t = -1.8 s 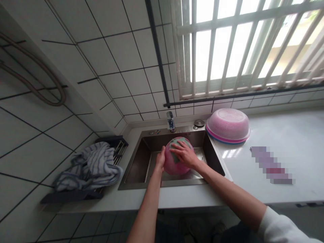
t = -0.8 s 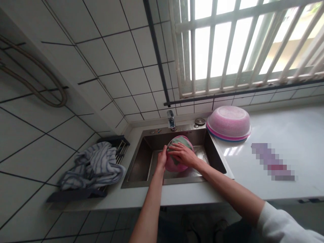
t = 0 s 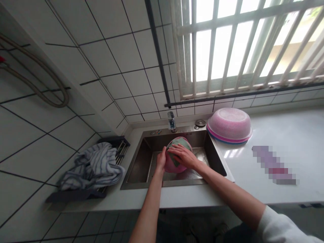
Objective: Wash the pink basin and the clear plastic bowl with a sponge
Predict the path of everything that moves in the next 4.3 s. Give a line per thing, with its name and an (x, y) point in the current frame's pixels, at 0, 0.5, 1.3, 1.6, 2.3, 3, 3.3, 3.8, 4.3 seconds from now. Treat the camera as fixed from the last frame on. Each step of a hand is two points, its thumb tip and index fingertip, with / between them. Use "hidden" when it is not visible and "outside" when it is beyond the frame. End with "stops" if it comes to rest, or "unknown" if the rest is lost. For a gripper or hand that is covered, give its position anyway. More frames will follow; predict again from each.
green sponge cloth: (179, 148) (179, 151) (174, 155) (178, 153) (176, 153) (178, 151) (178, 151) (177, 148) (177, 153)
right hand: (175, 156)/(168, 150) (178, 151)/(172, 145) (171, 161)/(164, 156) (176, 154)/(171, 147) (175, 155)/(169, 150) (173, 159)/(165, 155) (174, 156)/(169, 150) stops

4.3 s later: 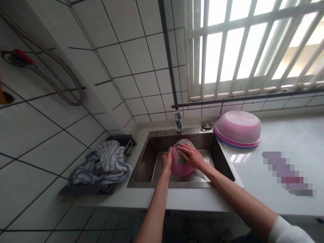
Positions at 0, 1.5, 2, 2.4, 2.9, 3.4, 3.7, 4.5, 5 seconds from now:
right hand: (181, 156)/(175, 150) (179, 161)/(173, 157) (183, 155)/(177, 149) (181, 157)/(173, 150) (180, 157)/(173, 156) (180, 158)/(174, 152) (185, 151)/(181, 145) (183, 153)/(178, 147) (180, 159)/(174, 155)

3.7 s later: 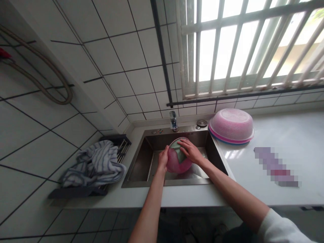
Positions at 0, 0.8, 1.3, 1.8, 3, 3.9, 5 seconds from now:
right hand: (180, 149)/(176, 144) (178, 151)/(173, 146) (175, 158)/(169, 154) (173, 161)/(168, 158) (173, 166)/(166, 165) (176, 155)/(170, 152) (179, 150)/(174, 146)

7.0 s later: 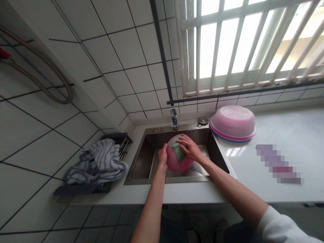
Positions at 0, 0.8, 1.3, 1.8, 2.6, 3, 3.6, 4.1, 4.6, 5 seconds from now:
pink plastic basin: (180, 153) (180, 156) (180, 155) (180, 155) (178, 152) (177, 151) (180, 152) (177, 151) (175, 151) (164, 143)
green sponge cloth: (179, 150) (177, 153) (180, 150) (179, 149) (172, 146) (180, 141) (187, 144) (185, 145) (181, 151) (174, 152)
right hand: (180, 147)/(175, 143) (177, 153)/(172, 148) (180, 147)/(176, 143) (180, 148)/(175, 143) (175, 158)/(167, 150) (179, 150)/(176, 140) (188, 139)/(184, 139) (187, 145)/(184, 144) (184, 150)/(182, 151) (178, 152)/(177, 153)

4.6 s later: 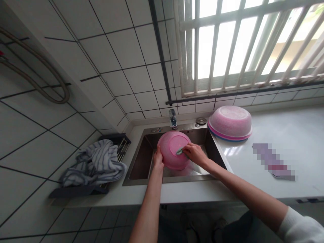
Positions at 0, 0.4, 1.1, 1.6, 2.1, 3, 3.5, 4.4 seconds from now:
pink plastic basin: (174, 151) (163, 143) (139, 128) (142, 127) stops
green sponge cloth: (181, 151) (174, 152) (190, 151) (206, 135) (224, 130) (206, 138) (194, 142) (194, 141)
clear plastic bowl: (230, 120) (230, 120) (230, 120) (230, 120) (232, 120) (187, 147) (178, 147) (178, 147)
right hand: (184, 150)/(182, 151) (177, 152)/(176, 153) (187, 141)/(187, 147) (202, 135)/(203, 132) (222, 130)/(225, 128) (202, 140)/(204, 140) (192, 144)/(194, 144) (192, 143)/(193, 143)

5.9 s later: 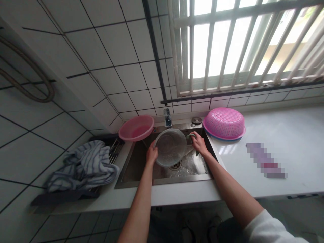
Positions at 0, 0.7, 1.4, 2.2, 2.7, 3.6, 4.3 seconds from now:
green sponge cloth: (193, 139) (187, 143) (181, 147) (169, 153) (174, 145) (167, 157) (173, 146)
clear plastic bowl: (170, 147) (172, 151) (178, 150) (184, 152) (188, 152) (184, 150) hidden
left hand: (157, 147)/(157, 139) (160, 146)/(158, 141) (166, 145)/(165, 143) unknown
right hand: (192, 136)/(190, 137) (186, 141)/(186, 147) (184, 137)/(181, 141) (166, 154)/(169, 152) (171, 144)/(172, 144) (167, 160)/(169, 159) (168, 146)/(171, 146)

